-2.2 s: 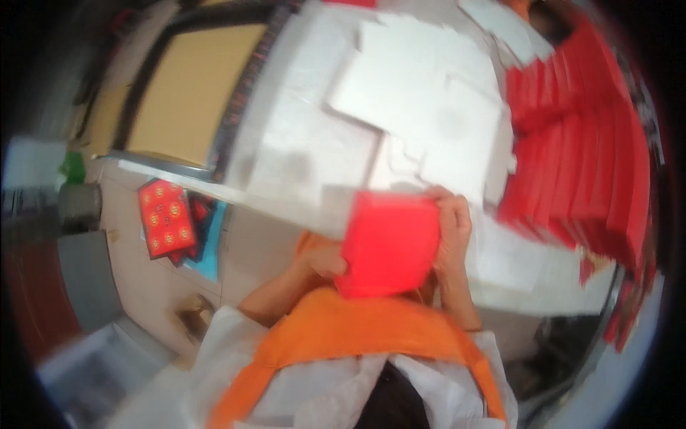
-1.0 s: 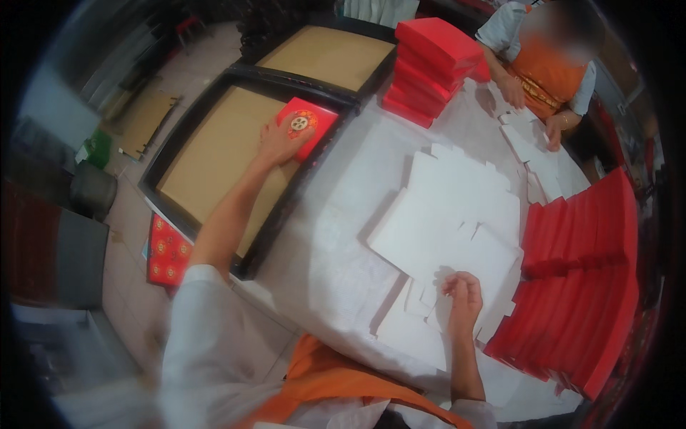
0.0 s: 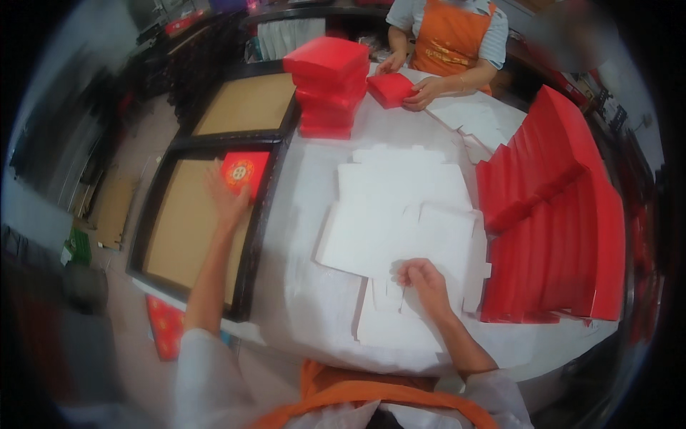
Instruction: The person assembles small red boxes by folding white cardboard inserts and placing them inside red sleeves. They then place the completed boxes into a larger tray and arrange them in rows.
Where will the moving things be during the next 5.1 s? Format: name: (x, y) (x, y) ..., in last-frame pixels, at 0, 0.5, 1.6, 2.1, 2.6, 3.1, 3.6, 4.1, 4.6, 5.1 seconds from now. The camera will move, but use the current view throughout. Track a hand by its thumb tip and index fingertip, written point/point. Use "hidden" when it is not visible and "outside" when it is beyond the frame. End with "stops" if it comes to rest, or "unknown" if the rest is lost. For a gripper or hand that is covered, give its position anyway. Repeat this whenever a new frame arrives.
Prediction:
square red box with round emblem: (326, 60) (337, 59) (216, 226) (217, 242) (225, 227) (228, 222) (217, 221) stops
square red box with round emblem: (327, 86) (327, 86) (327, 86) (327, 86) (327, 86) (327, 86) (337, 72) (289, 233) (199, 269) (194, 280)
left hand: (250, 182)/(218, 159) (342, 83)/(312, 43) (208, 239)/(224, 243) (210, 207)/(212, 194) (226, 259)/(210, 229) (229, 223)/(227, 202) (318, 76)/(305, 68) (265, 239)/(255, 205) (182, 265)/(177, 251) (176, 291)/(171, 277)
right hand: (412, 270)/(404, 267) (412, 273)/(405, 271) (388, 275)/(379, 279) (391, 278)/(383, 282) (395, 284)/(387, 286) (380, 186)/(377, 177) (363, 68)/(371, 73) (316, 172)/(300, 181) (221, 249)/(224, 240) (218, 267)/(217, 266)

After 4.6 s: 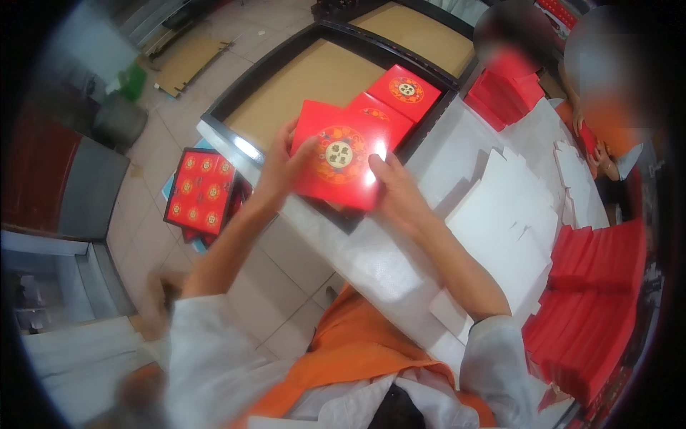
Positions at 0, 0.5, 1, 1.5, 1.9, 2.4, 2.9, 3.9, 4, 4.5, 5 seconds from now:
square red box with round emblem: (381, 116) (381, 116) (381, 116) (381, 116) (381, 116) (381, 116) (381, 116) (392, 136) (394, 140) (381, 135) (397, 139)
square red box with round emblem: (339, 154) (321, 163) (336, 165) (340, 164) (341, 163) (340, 161) (337, 164) (349, 182) stops
left hand: (322, 138)/(310, 121) (293, 162)/(282, 144) (302, 150)/(304, 141) (316, 154)/(313, 139) (317, 152)/(315, 136) (322, 156)/(319, 131) (312, 157)/(315, 130) (361, 114)/(367, 115) (364, 108)/(371, 112) (395, 108)/(392, 97) (510, 271)/(531, 244)
right hand: (380, 150)/(371, 142) (351, 164)/(342, 162) (358, 198)/(365, 194) (348, 209)/(357, 179) (345, 206)/(352, 183) (345, 206)/(350, 188) (344, 210)/(344, 189) (357, 220)/(358, 211) (356, 226)/(357, 218) (347, 234)/(344, 224) outside/(577, 428)

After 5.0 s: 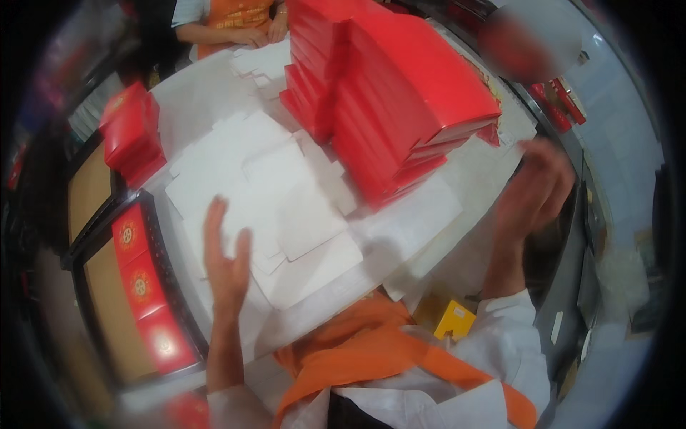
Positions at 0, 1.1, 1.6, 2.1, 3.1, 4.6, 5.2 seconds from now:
long red box with round emblem: (397, 107) (189, 290) (107, 278) (117, 262) (105, 263) stops
long red box with round emblem: (427, 71) (196, 274) (203, 240) (226, 236) (164, 303) (132, 331) (143, 323)
left hand: (245, 233)/(224, 201) (175, 333)/(189, 287) (108, 296)/(90, 280) (120, 260)/(98, 253) (163, 327)/(149, 298) (148, 337)/(114, 324) (114, 279)/(110, 280)
right hand: (534, 180)/(529, 145) (229, 259)/(218, 271) (240, 226)/(229, 240) (260, 220)/(249, 231) (184, 293)/(180, 299) (166, 307)/(155, 299) (168, 303)/(161, 297)

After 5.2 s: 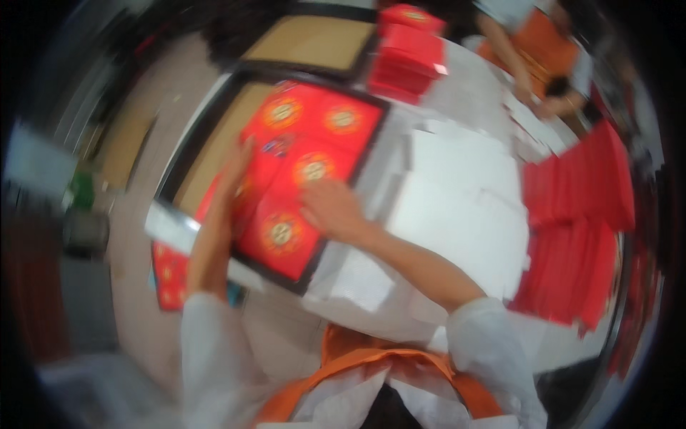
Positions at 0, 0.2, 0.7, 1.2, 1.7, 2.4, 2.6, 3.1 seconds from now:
long red box with round emblem: (238, 193) (234, 177) (225, 194) stops
long red box with round emblem: (573, 273) (573, 273) (573, 273) (568, 278) (436, 267) (338, 141) (359, 143) (279, 35)
long red box with round emblem: (598, 276) (598, 276) (598, 276) (596, 288) (482, 274) (395, 139) (400, 142) (413, 172)
left hand: (252, 136)/(242, 132) (251, 132)/(244, 125) (478, 217)/(470, 186) (570, 323)/(573, 267) (444, 324)/(422, 252) (336, 175)/(326, 157) (353, 173)/(351, 158) (294, 46)/(261, 36)
right hand: (305, 213)/(303, 201) (295, 222)/(292, 209) (623, 263)/(623, 250) (589, 320)/(591, 296) (473, 270)/(447, 258) (421, 158)/(394, 160) (427, 160)/(398, 162) (436, 177)/(413, 181)

